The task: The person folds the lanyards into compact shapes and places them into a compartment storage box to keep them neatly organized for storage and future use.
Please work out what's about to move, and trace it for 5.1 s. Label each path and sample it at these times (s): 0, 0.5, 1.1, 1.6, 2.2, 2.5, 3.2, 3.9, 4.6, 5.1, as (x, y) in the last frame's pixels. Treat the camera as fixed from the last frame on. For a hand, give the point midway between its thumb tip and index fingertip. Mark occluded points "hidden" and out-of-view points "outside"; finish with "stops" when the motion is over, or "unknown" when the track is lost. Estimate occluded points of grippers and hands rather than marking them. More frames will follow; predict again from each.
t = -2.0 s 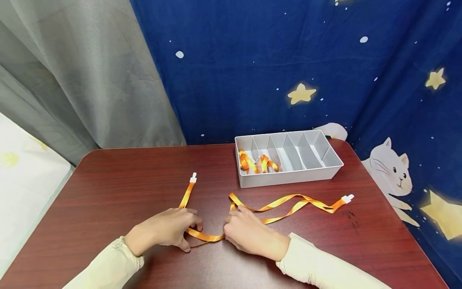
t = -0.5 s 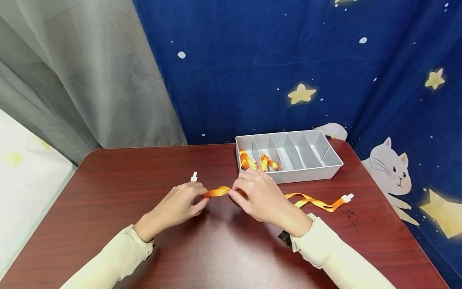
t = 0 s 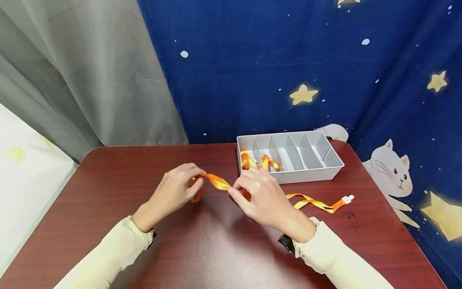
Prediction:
orange lanyard with white clip: (213, 180) (204, 167) (207, 160) (208, 160) (213, 170) (213, 171) (217, 174) (222, 181) stops
left hand: (200, 177) (192, 159) (198, 152) (201, 150) (206, 177) (207, 177) (210, 169) (220, 173) (221, 167) (222, 166)
right hand: (227, 192) (223, 199) (219, 196) (222, 189) (231, 179) (232, 178) (228, 182) (219, 176) (215, 177) (212, 188)

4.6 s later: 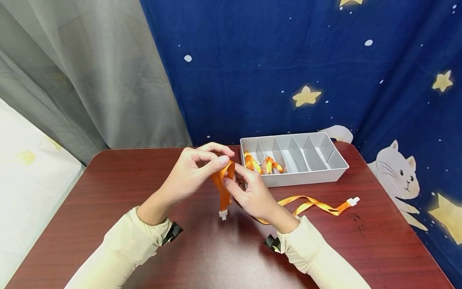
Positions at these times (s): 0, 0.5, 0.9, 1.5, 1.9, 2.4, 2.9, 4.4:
orange lanyard with white clip: (226, 181) (226, 184) (229, 182) (229, 183) (228, 183) (226, 183) (227, 186) (220, 174)
left hand: (224, 168) (225, 167) (227, 169) (228, 168) (226, 169) (222, 171) (222, 164) (210, 149)
right hand: (218, 179) (215, 190) (215, 194) (212, 196) (204, 187) (206, 189) (209, 196) (215, 192)

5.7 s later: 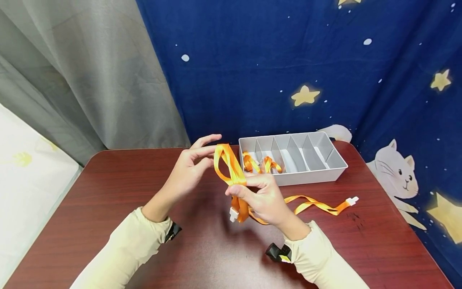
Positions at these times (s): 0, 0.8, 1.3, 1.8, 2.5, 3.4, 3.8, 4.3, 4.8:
orange lanyard with white clip: (234, 178) (247, 171) (249, 170) (249, 169) (249, 162) (245, 161) stops
left hand: (216, 155) (234, 176) (235, 178) (244, 189) (240, 182) (227, 172) (225, 171) (228, 170) (229, 175)
right hand: (225, 192) (239, 168) (242, 163) (244, 157) (248, 152) (251, 152) (246, 157) (242, 163) (236, 170)

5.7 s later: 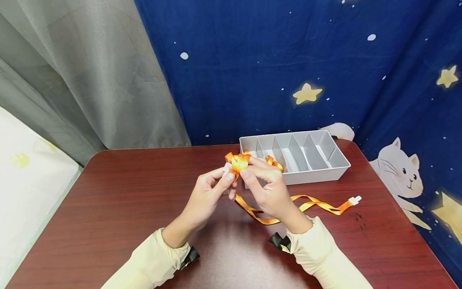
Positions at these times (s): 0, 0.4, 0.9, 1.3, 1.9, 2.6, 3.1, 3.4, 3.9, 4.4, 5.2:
orange lanyard with white clip: (238, 164) (238, 165) (235, 168) (238, 170) (238, 165) (240, 166) (241, 172) (244, 174) (245, 177) (247, 179) (257, 177)
left hand: (232, 179) (234, 179) (231, 180) (233, 181) (229, 179) (232, 181) (235, 182) (237, 187) (240, 187) (240, 192) (243, 178)
right hand: (238, 181) (232, 181) (231, 186) (231, 187) (236, 181) (237, 177) (232, 174) (236, 174) (237, 177) (236, 176) (250, 171)

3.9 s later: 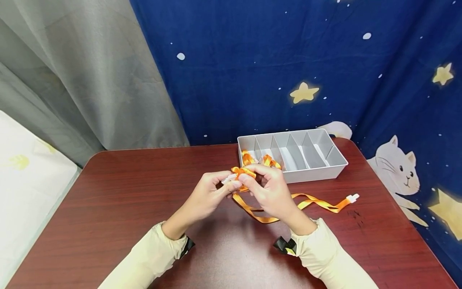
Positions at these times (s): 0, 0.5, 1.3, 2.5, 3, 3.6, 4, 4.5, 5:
orange lanyard with white clip: (243, 177) (244, 179) (254, 177) (289, 151) (294, 151) (291, 155) stops
right hand: (235, 177) (233, 176) (247, 170) (284, 145) (291, 146) (284, 151) (283, 151) (286, 148) (287, 156)

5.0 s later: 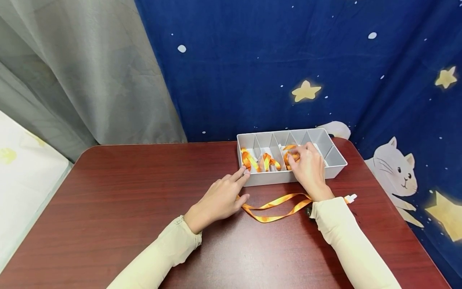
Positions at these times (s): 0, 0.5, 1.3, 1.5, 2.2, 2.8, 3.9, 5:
orange lanyard with white clip: (292, 203) (292, 203) (292, 203) (292, 203) (289, 205) (287, 208) (274, 203) (276, 190)
left hand: (245, 185) (245, 185) (250, 193) (253, 201) (252, 216) (251, 217) (267, 205) (268, 198)
right hand: (288, 155) (286, 162) (285, 198) (286, 200) (290, 202) (290, 205) (276, 190) (275, 168)

